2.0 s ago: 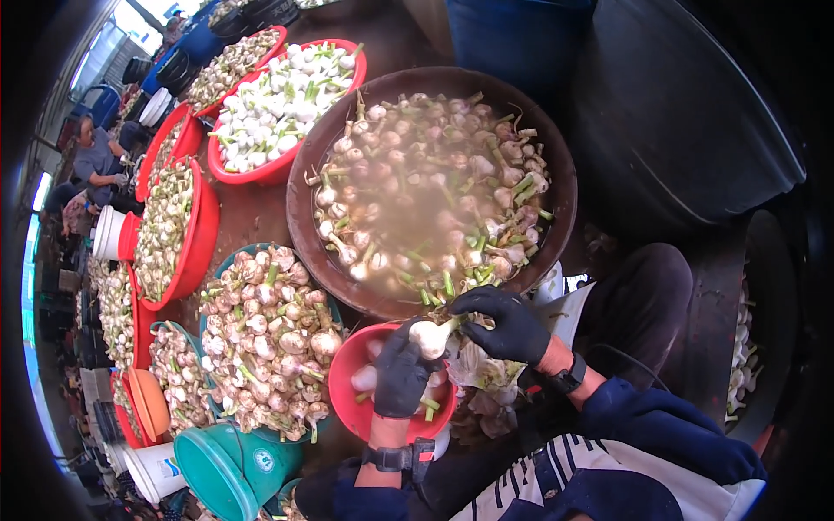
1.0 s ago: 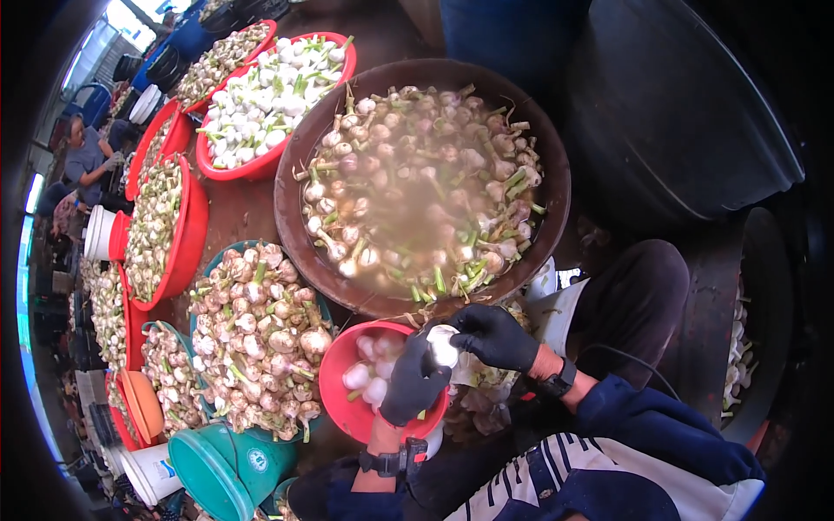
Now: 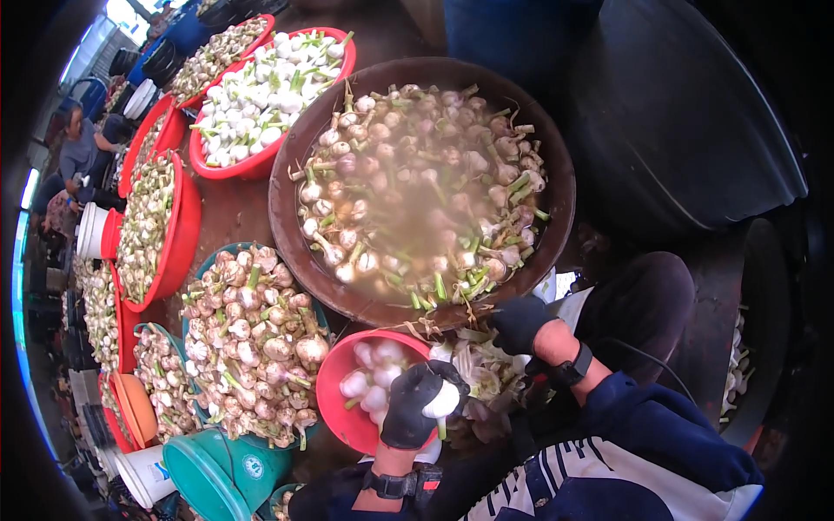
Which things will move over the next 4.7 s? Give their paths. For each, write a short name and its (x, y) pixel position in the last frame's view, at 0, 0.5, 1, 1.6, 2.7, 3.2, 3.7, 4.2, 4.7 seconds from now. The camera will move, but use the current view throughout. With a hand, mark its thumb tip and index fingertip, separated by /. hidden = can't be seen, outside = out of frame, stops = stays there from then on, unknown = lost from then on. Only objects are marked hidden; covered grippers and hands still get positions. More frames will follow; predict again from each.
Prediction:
garlic bulb with green stem: (443, 397) (434, 383) (425, 375) (431, 386) hidden (446, 401) (452, 402) (787, 382) hidden
garlic bulb with green stem: hidden (440, 224) (411, 334) (429, 344) (455, 374) (451, 361) (463, 366) hidden hidden
left hand: (439, 383)/(450, 372) (431, 358)/(435, 334) (417, 351)/(401, 329) (430, 363)/(414, 343) (472, 396)/(463, 353) (464, 377)/(446, 346) (461, 381)/(456, 359) (778, 391)/(788, 326) (463, 378)/(472, 364)
right hand: (495, 322)/(487, 313) (463, 245)/(465, 239) (444, 334)/(439, 316) (460, 336)/(465, 331) (469, 362)/(468, 350) (473, 354)/(473, 349) (485, 318)/(490, 317) (474, 345)/(474, 338) (439, 219)/(451, 210)

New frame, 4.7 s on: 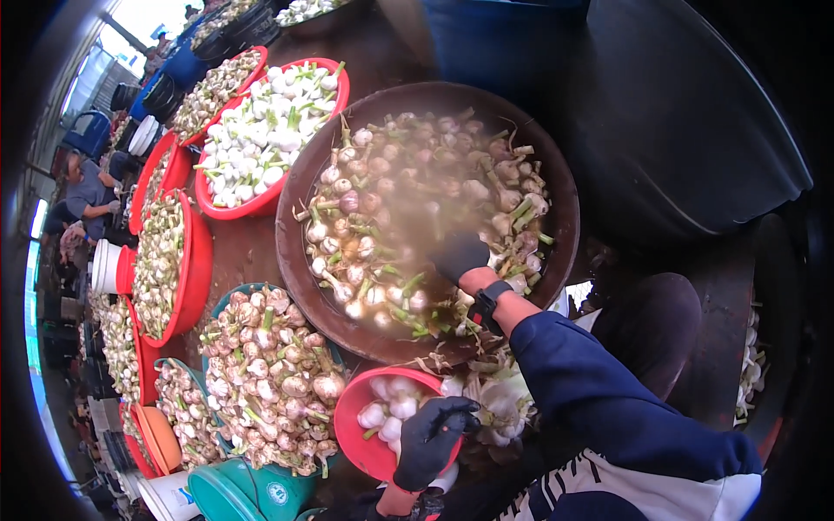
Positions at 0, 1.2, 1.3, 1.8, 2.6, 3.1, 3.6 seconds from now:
garlic bulb with green stem: hidden (416, 378) (420, 378) (428, 385) (440, 391) (463, 401) (458, 394)
left hand: (463, 415)/(472, 401) (425, 385)/(405, 369) (427, 387)/(407, 371) (430, 394)/(415, 375) (444, 398)/(438, 371) (461, 422)/(459, 384) (462, 409)/(455, 379)
right hand: (438, 253)/(450, 243) (437, 384)/(437, 377) (441, 382)/(441, 380) (453, 374)/(459, 368) (461, 392)/(456, 385) (467, 385)/(468, 377) (465, 384)/(464, 376)

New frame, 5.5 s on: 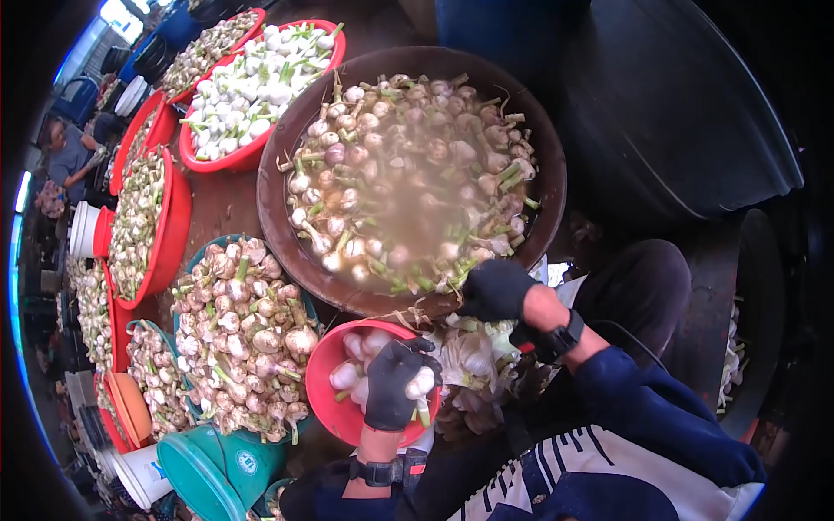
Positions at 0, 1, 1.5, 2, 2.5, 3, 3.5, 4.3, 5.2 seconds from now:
garlic bulb with green stem: (420, 382) (408, 370) (421, 375) (408, 397) (420, 390) (431, 384) (600, 344) hidden hidden
garlic bulb with green stem: hidden (393, 325) (399, 333) (420, 355) (432, 351) (422, 351) (601, 289) hidden hidden
left hand: (418, 363)/(418, 347) (402, 342)/(384, 318) (410, 344)/(381, 326) (409, 368)/(423, 337) (447, 365)/(430, 340) (437, 357)/(425, 329) (612, 306)/(601, 283) (464, 361)/(473, 353) (427, 339)/(394, 319)
right hand: (469, 314)/(473, 302) (426, 322)/(413, 303) (426, 329)/(429, 327) (474, 300)/(469, 283) (451, 341)/(449, 336) (448, 340)/(447, 338) (490, 311)/(485, 305) (502, 192)/(502, 190) (443, 326)/(448, 320)

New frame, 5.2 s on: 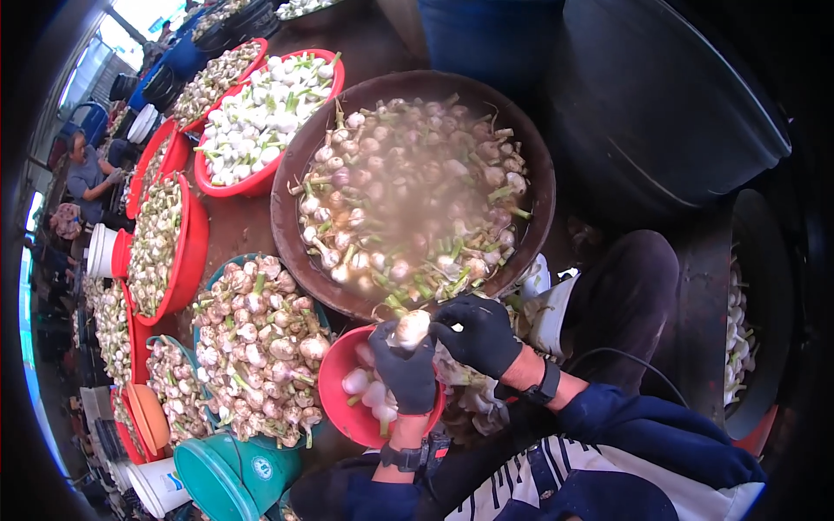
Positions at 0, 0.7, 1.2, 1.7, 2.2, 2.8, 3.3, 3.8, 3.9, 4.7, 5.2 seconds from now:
garlic bulb with green stem: (412, 328) (428, 344) (446, 341) (445, 339) (421, 374) (420, 362) (430, 369) (421, 394) (423, 392) (443, 378) (458, 381)
garlic bulb with green stem: hidden hidden hidden hidden hidden (407, 326) (414, 332) (434, 356) (435, 354) (436, 338) (466, 343)
left hand: (426, 341)/(395, 322) (423, 354)/(417, 322) (451, 361)/(427, 320) (447, 365)/(451, 355) (404, 347)/(410, 339) (408, 335)/(404, 318) (421, 343)/(404, 323) (432, 370)/(430, 330) (436, 367)/(435, 325) (446, 353)/(437, 329) (466, 349)/(467, 324)
right hand: (437, 324)/(441, 319) (486, 296)/(487, 284) (458, 336)/(458, 333) (469, 335)/(468, 336) (435, 297)/(432, 282) (433, 320)/(419, 306) (433, 330)/(438, 328) (468, 318)/(462, 306) (458, 347)/(444, 331) (456, 333)/(456, 331) (494, 291)/(491, 295)

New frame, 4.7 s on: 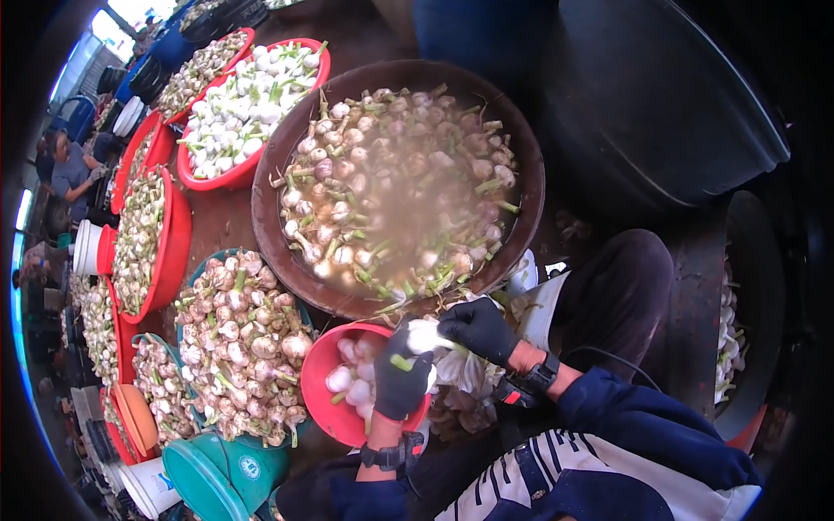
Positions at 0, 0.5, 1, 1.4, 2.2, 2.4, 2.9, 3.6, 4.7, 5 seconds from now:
garlic bulb with green stem: (429, 376) (445, 381) (675, 262) hidden hidden hidden hidden hidden hidden hidden
garlic bulb with green stem: (422, 336) (453, 341) (669, 331) hidden hidden hidden hidden hidden hidden hidden
garlic bulb with green stem: hidden hidden hidden hidden (408, 321) (402, 323) (415, 334) (442, 321) (418, 377) (435, 379)
left hand: (432, 351)/(423, 327) (453, 348)/(454, 322) (688, 311)/(690, 277) (620, 378)/(627, 345) (407, 328)/(405, 310) (409, 333)/(391, 314) (422, 344)/(409, 328) (452, 329)/(436, 314) (416, 366)/(432, 351) (437, 361)/(444, 349)
right hand: (442, 330)/(442, 328) (482, 288)/(478, 292) (491, 296)/(492, 296) (459, 287)/(453, 278) (435, 320)/(423, 305) (424, 331)/(424, 316) (436, 328)/(442, 322) (462, 319)/(459, 317) (481, 338)/(478, 323) (412, 251)/(432, 246)

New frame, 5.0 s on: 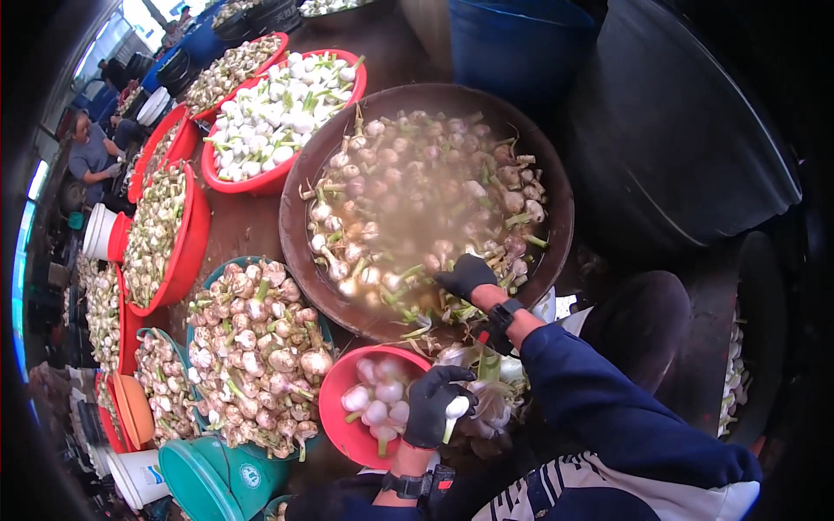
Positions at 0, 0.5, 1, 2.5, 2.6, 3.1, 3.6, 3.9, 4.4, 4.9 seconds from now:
garlic bulb with green stem: (457, 406) (428, 386) hidden (435, 413) (435, 411) (445, 417) (450, 419) (446, 405) (446, 407) hidden
garlic bulb with green stem: hidden (424, 328) (412, 354) (451, 376) (449, 376) (447, 378) (455, 385) (439, 374) (447, 375) (457, 382)
left hand: (461, 390)/(468, 378) (414, 357)/(427, 341) (428, 365)/(405, 345) (443, 389)/(447, 356) (439, 386)/(444, 350) (451, 388)/(455, 356) (460, 397)/(456, 360) (454, 383)/(442, 353) (451, 376)/(443, 355) (471, 397)/(454, 355)
right hand: (438, 278)/(456, 274) (455, 330)/(449, 321) (439, 353)/(441, 347) (500, 326)/(496, 322) (501, 331)/(492, 324) (468, 378)/(464, 368) (473, 371)/(472, 365) (469, 358)/(472, 357) (468, 375)/(469, 364) (481, 353)/(481, 348)

